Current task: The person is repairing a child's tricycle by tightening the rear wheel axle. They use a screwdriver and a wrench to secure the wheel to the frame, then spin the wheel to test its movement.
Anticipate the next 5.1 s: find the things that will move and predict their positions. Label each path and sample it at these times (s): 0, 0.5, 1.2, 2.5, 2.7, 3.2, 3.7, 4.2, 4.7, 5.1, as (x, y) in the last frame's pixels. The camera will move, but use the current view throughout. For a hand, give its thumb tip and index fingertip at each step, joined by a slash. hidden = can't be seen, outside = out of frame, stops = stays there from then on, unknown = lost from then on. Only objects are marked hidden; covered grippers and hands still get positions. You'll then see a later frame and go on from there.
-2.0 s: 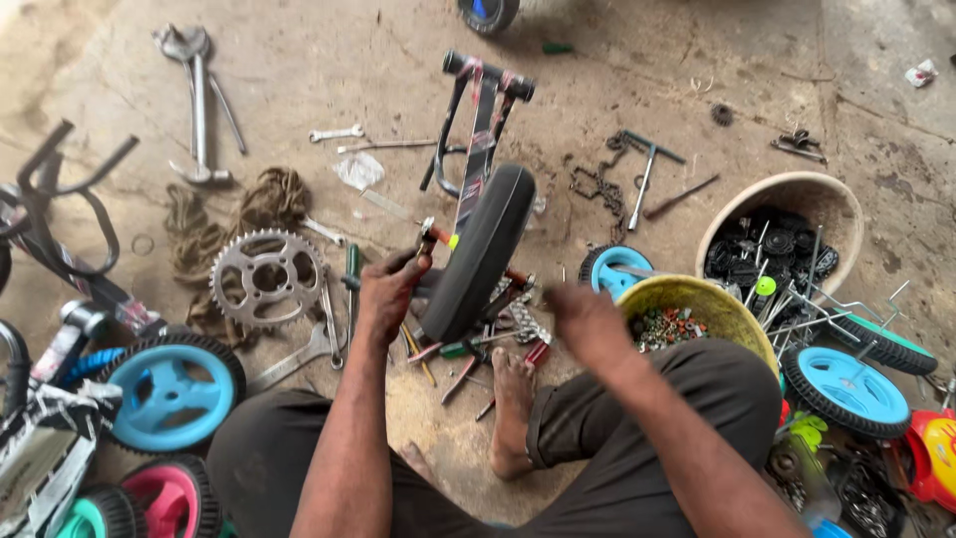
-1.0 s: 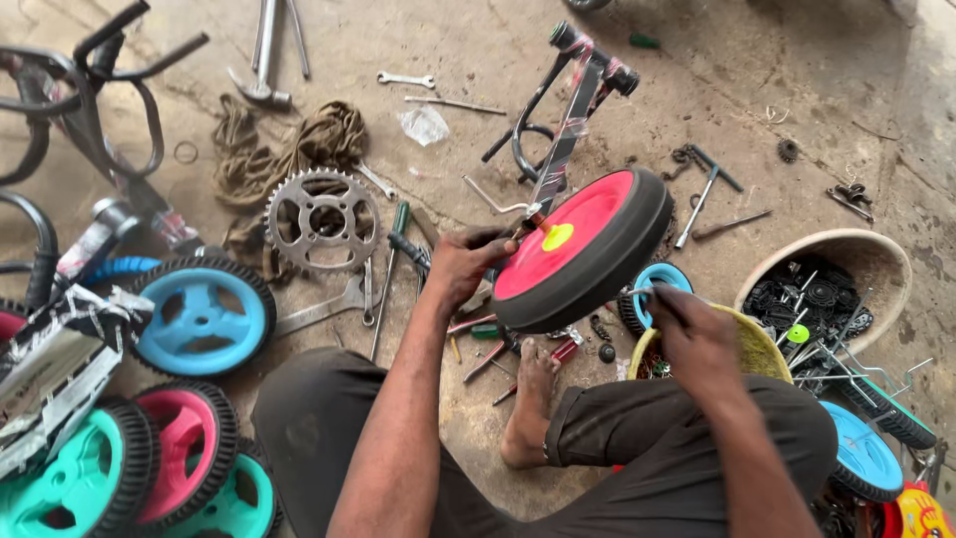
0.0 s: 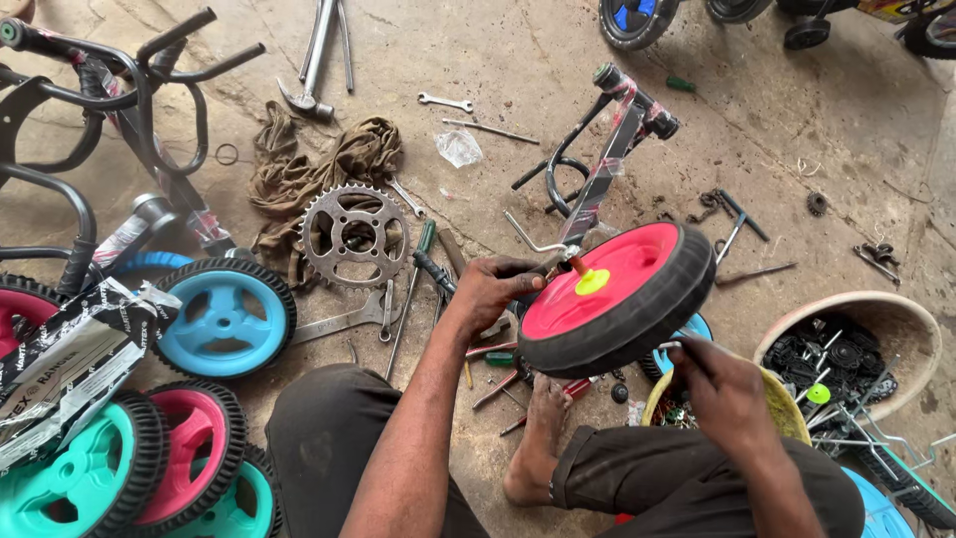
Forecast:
left hand: (543, 285)/(541, 268) (539, 283)/(538, 268) (536, 279)/(534, 265) (534, 257)/(542, 250) (536, 256)/(542, 249) (533, 253)/(542, 243) (544, 259)/(551, 251) (543, 269)/(548, 258) stops
right hand: (682, 358)/(678, 343) (685, 359)/(688, 345) (663, 377)/(663, 363) (656, 344)/(663, 329) (644, 347)/(643, 337) (637, 374)/(634, 365) (623, 376)/(617, 370) (625, 371)/(617, 374) (632, 362)/(624, 364) (633, 368)/(621, 366)

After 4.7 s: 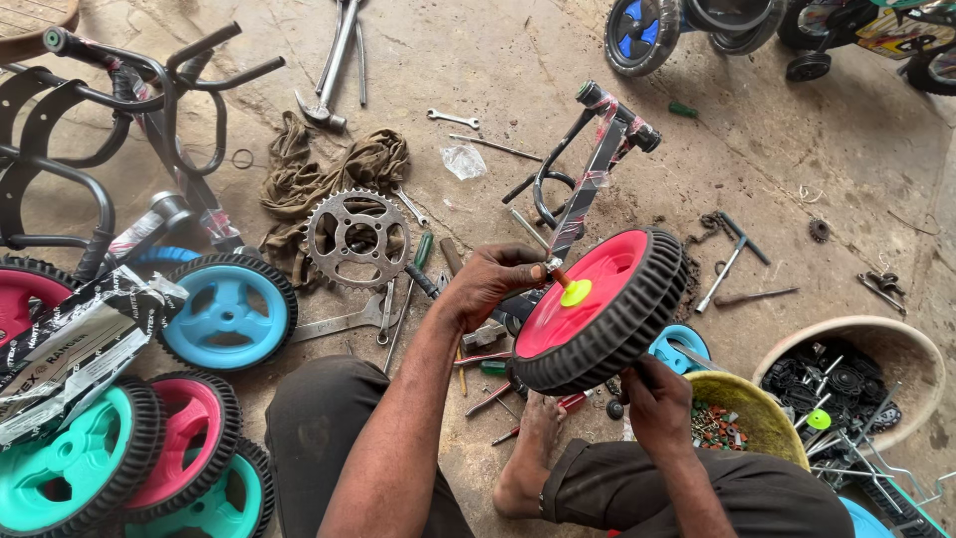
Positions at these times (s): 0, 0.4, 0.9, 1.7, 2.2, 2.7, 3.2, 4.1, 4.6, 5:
right hand: (627, 366)/(620, 368) (628, 372)/(617, 370) (633, 375)/(621, 377) (644, 392)/(632, 386) (635, 396)/(630, 384) (638, 367)/(640, 358) (643, 388)/(631, 389) (635, 367)/(637, 359) (625, 383)/(618, 390) (633, 386)/(618, 389)

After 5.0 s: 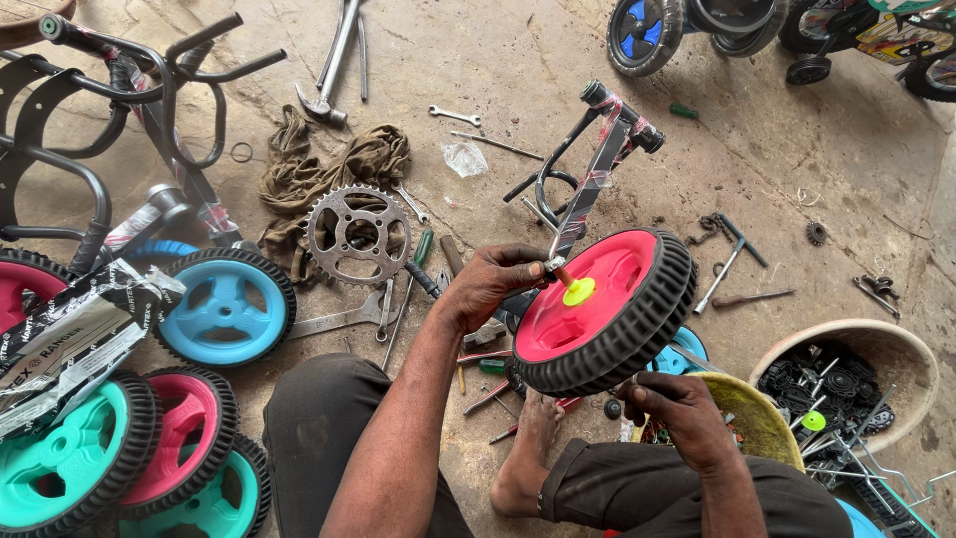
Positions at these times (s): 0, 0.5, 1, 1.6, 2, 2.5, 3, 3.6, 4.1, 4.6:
tricycle frame with red wheel: (590, 290) (589, 292) (587, 290) (580, 286) (588, 261) (616, 230) (672, 40) (304, 5) (471, 217) (531, 212)
silver chainring sprocket: (358, 233) (358, 233) (358, 233) (358, 233) (358, 233) (358, 233) (358, 233) (370, 240) (534, 250) (530, 265)
left hand: (540, 269)/(550, 258) (541, 270)/(553, 257) (537, 263)/(548, 255) (501, 244)/(516, 255) (514, 243)/(525, 279) (573, 271)/(566, 278) (558, 44)/(551, 59) outside/(217, 35) (466, 184)/(430, 197) (523, 195)/(487, 212)
right hand: (637, 390)/(621, 393) (625, 377)/(627, 377) (630, 367)/(628, 360) (623, 362)/(616, 359) (646, 317)/(648, 323) (643, 273)/(651, 262) (690, 255)/(707, 238) (398, 246)/(403, 246) (538, 249)/(538, 248) (531, 295)/(528, 288)

